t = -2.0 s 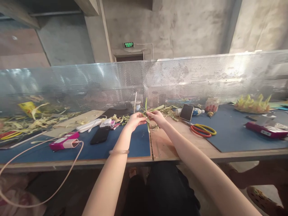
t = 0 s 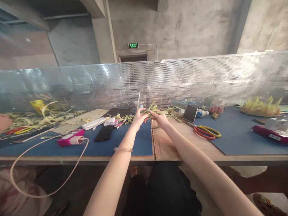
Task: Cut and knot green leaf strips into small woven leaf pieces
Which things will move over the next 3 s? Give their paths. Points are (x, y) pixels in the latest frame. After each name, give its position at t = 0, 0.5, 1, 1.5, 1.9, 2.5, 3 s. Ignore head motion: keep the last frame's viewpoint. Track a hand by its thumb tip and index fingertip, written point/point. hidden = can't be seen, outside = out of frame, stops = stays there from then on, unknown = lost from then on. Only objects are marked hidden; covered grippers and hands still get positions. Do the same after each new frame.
right hand: (151, 112)/(151, 112) (153, 110)/(151, 110) (151, 111)/(151, 109) (152, 110)/(162, 99) (156, 108)/(160, 99) (148, 113)/(144, 107) (148, 113)/(144, 111)

